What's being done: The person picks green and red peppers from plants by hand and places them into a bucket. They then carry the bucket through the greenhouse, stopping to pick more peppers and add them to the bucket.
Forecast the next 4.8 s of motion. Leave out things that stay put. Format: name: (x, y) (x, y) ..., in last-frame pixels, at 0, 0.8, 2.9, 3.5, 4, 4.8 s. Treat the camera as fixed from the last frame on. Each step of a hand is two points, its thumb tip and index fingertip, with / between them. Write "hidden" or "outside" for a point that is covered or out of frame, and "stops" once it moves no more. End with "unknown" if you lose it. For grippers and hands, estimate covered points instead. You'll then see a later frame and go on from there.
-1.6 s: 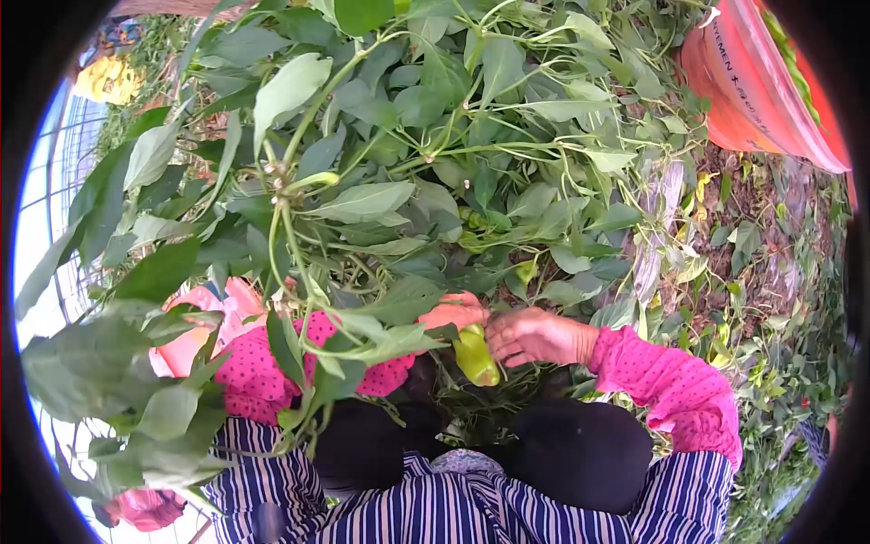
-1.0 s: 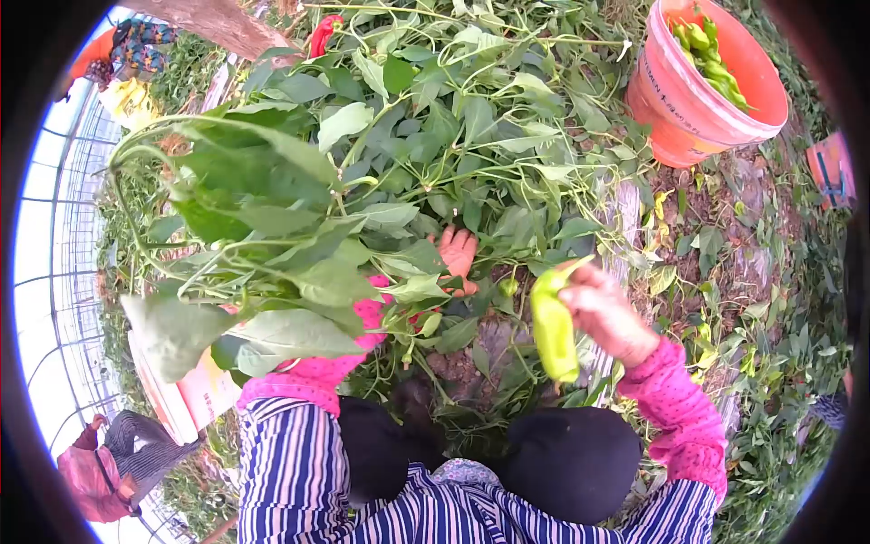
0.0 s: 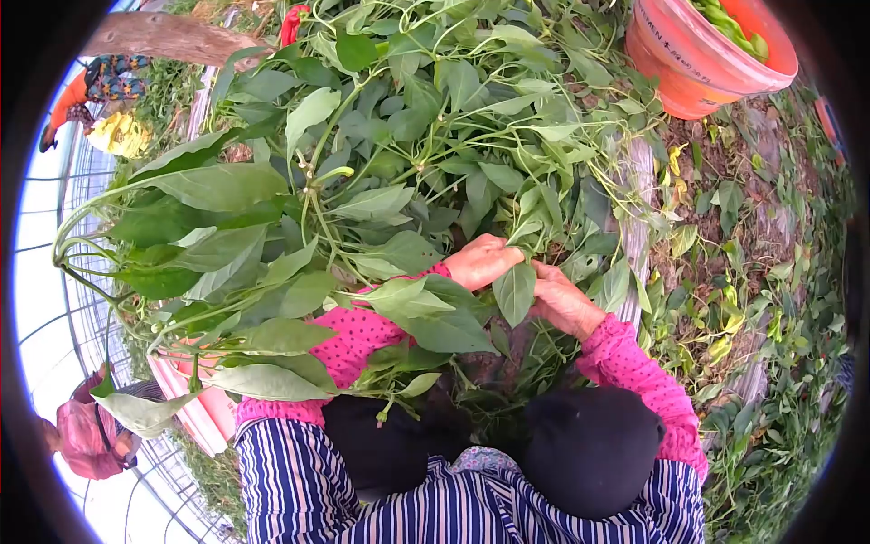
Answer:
curled green pepper: hidden hidden (441, 195) (447, 202) (495, 202) (465, 209)
left hand: (520, 253)/(521, 266) (509, 268)/(493, 269) (419, 263)/(425, 253) (419, 279)/(420, 257) (414, 274)/(412, 261) (422, 272)/(416, 258)
right hand: (517, 275)/(507, 264) (497, 359)/(496, 344) (353, 414)/(335, 388) (442, 230)/(458, 184) (520, 176)/(497, 189) (493, 198)/(500, 197)

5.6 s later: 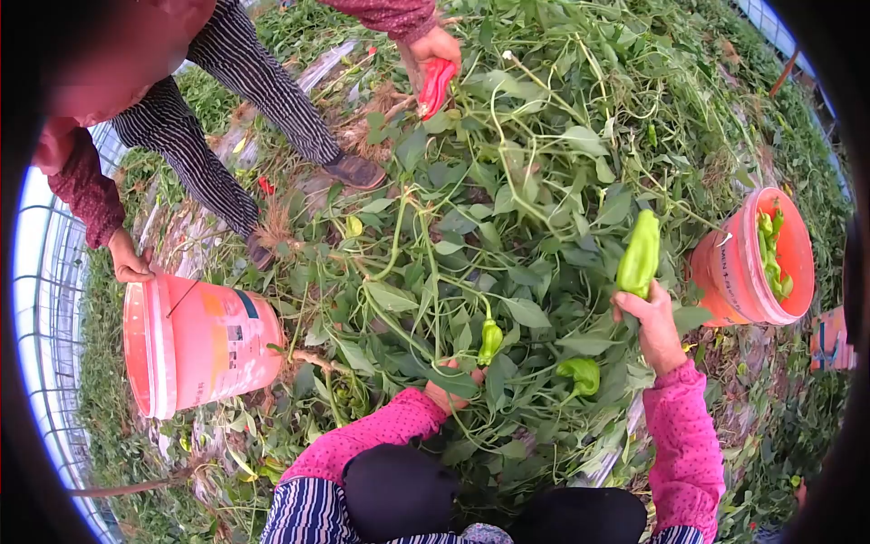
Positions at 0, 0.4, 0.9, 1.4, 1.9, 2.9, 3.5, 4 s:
large green pepper: (639, 254) (774, 335) (711, 405) (322, 300) (583, 281) (472, 278) (459, 324) (670, 312)
left hand: (469, 382)/(480, 367) (477, 369)/(479, 354) (485, 375)/(488, 356) (394, 516)/(486, 461) (474, 463)/(473, 457) (488, 256)/(523, 261) (542, 322)/(547, 285) (523, 326)/(507, 282)
right hand: (620, 293)/(623, 278) (763, 339)/(742, 343) (646, 385)/(655, 332) (497, 301)/(515, 258) (630, 255)/(631, 252) (541, 345)/(541, 336) (517, 349)/(527, 324) (648, 320)/(640, 312)

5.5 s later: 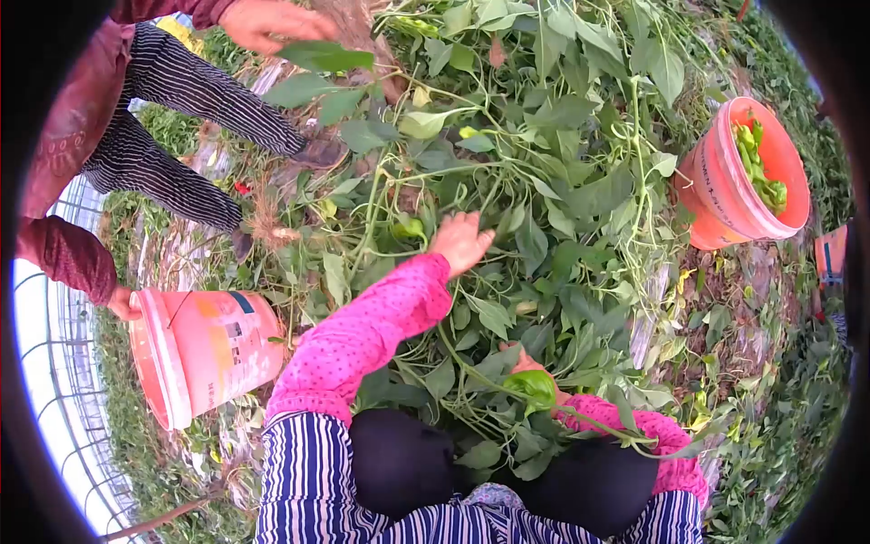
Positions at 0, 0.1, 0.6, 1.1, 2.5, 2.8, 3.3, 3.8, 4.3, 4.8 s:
left hand: (489, 232)/(472, 211) (501, 270)/(486, 251) (454, 378)/(464, 343) (490, 331)/(510, 305) (502, 329)/(490, 322) stops
right hand: (505, 376)/(499, 349) (516, 366)/(511, 348) (464, 193)/(477, 163) (518, 353)/(528, 358) (593, 340)/(596, 321) (587, 319)/(592, 289) (518, 326)/(522, 305) (516, 346)/(521, 334) (515, 354)/(518, 342) (507, 356)/(511, 344)

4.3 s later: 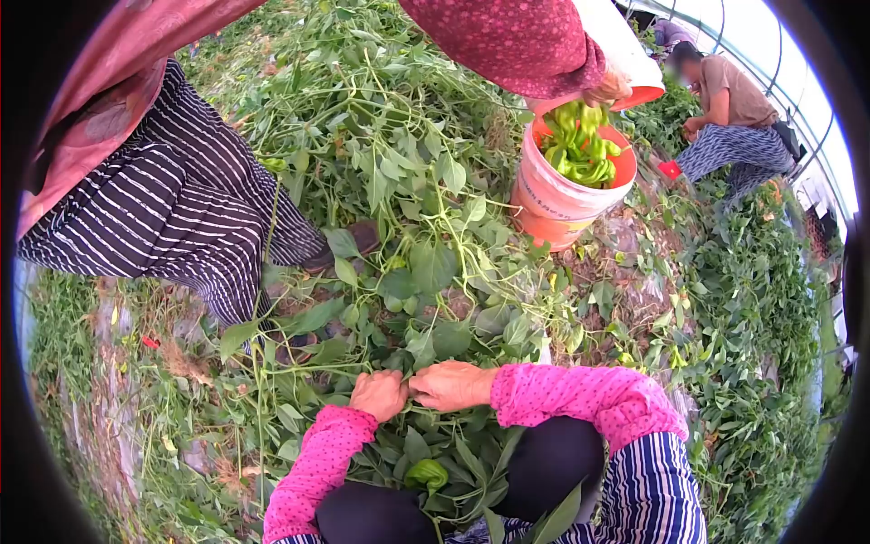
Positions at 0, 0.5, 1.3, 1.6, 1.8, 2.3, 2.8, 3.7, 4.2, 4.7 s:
right hand: (424, 401)/(423, 392) (419, 405)/(418, 396) (590, 191)/(610, 188) (606, 163)/(623, 161) (591, 154)/(612, 158) (569, 174)/(595, 150) (573, 174)/(599, 146) (646, 136)/(642, 138) (628, 188)/(633, 194) (567, 152)/(565, 134)

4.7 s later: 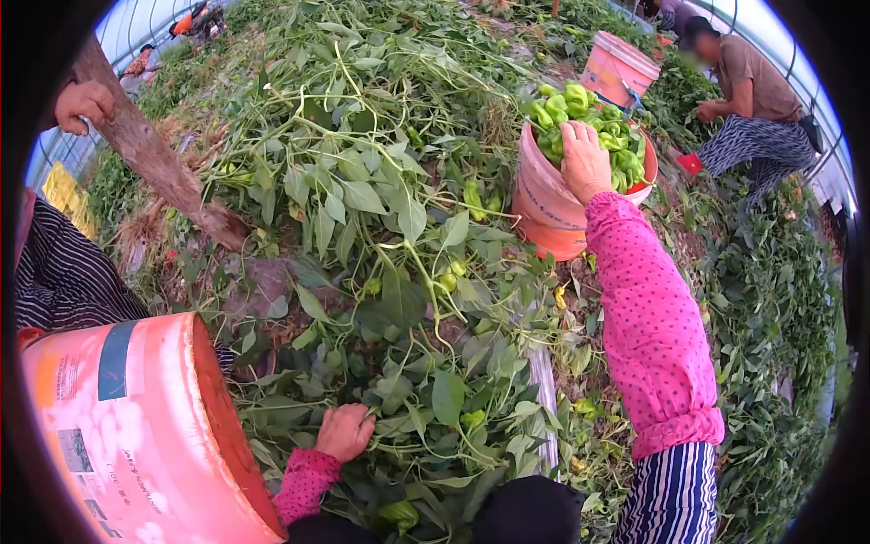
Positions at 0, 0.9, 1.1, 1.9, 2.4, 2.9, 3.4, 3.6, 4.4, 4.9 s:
plump green pepper: hidden (546, 223) (543, 236) (535, 274) (601, 88) hidden hidden hidden hidden hidden
pair of green peppers: (478, 200) (478, 200) (478, 200) (478, 200) (478, 200) (478, 200) (479, 195) (476, 195) (485, 202) (497, 200)
left hand: (373, 420)/(366, 419) (372, 417)/(362, 419) (373, 417)/(363, 417) (372, 417)/(365, 417) (372, 418)/(364, 418) (372, 432)/(364, 429) (378, 390)/(373, 392) (382, 382)/(376, 386) (377, 378)/(373, 383) (380, 382)/(371, 380)
right hand: (571, 151)/(567, 127) (495, 226)/(533, 188) (487, 253)/(527, 202) (520, 274)/(526, 254) (588, 84)/(609, 91) (508, 182)/(509, 181) (477, 202)/(498, 196) (469, 206)/(496, 194) (474, 220)/(498, 207) (480, 227)/(502, 206)

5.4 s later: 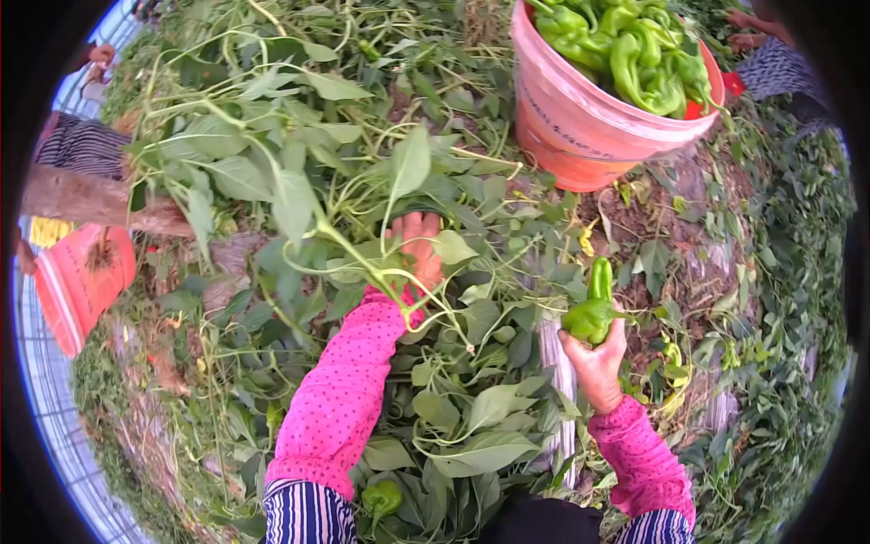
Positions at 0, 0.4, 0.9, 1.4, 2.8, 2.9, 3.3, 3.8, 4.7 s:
pair of green peppers: (593, 307) (583, 376) (624, 481) outside hidden hidden outside hidden hidden
light green pepper with stem: (419, 268) (408, 304) (387, 369) outside hidden hidden hidden outside (640, 2)
left hand: (427, 234)/(428, 209) (449, 235)/(448, 210) (391, 388)/(393, 349) outside unknown
right hand: (561, 334)/(598, 295) (552, 398)/(595, 364) (604, 503)/(633, 481) outside unknown

